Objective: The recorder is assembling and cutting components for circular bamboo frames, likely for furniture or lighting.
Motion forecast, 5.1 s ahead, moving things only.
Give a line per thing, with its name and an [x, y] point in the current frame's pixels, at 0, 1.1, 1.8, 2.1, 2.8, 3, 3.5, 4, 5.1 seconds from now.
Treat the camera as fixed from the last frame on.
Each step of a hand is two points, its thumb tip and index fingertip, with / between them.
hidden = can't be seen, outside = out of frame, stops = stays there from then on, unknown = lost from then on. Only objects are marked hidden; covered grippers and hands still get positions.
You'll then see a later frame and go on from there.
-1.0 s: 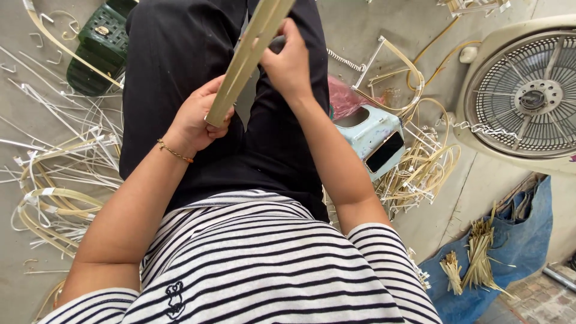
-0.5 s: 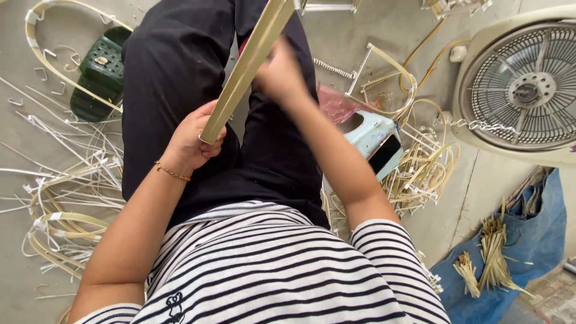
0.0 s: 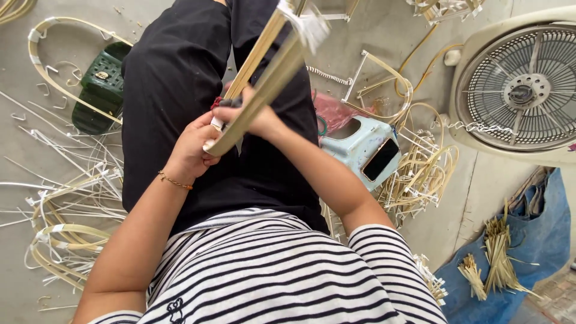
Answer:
U-shaped bamboo frame with white crossbars: [261, 76] [239, 96] [234, 82] [247, 78] [230, 73] [223, 76] [219, 102] [197, 123] [223, 116]
dark gray sanding pad: [231, 103] [267, 94] hidden hidden [234, 97] [254, 64] [239, 97] [245, 87] [331, 131]
left hand: [220, 130]/[231, 110] [219, 133]/[232, 119] [217, 131]/[231, 110] [218, 127]/[231, 115] [212, 123]/[222, 114] [213, 123]/[223, 117] [221, 130]/[225, 111] [218, 130]/[228, 115] [208, 144]/[220, 153]
right hand: [223, 95]/[234, 75] [243, 97]/[245, 75] [252, 41]/[259, 36] [234, 67]/[249, 44] [217, 89]/[221, 73] [234, 67]/[237, 57] [219, 99]/[227, 83] [227, 94]/[233, 83] [310, 100]/[292, 80]

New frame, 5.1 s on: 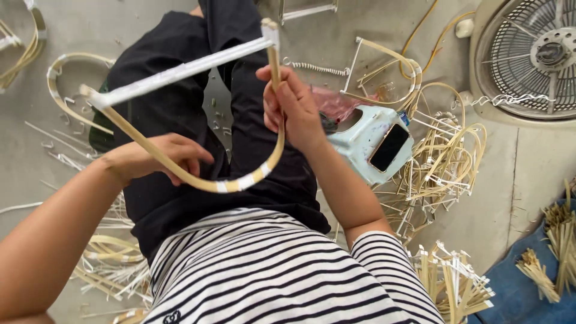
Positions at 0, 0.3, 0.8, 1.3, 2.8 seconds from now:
U-shaped bamboo frame with white crossbars: [193, 121] [207, 126] [198, 158] [165, 151] [199, 233]
red-handled pruning shears: [302, 92] [302, 92] [302, 92] [302, 92] [277, 149]
left hand: [192, 151]/[208, 159] [128, 102]/[136, 78] [134, 110]/[134, 81] [132, 55]/[149, 54] [232, 136]/[244, 120]
right hand: [280, 92]/[261, 74] [285, 106]/[266, 96] [260, 192]/[256, 164] [332, 86]/[334, 77] [289, 177]/[285, 158]

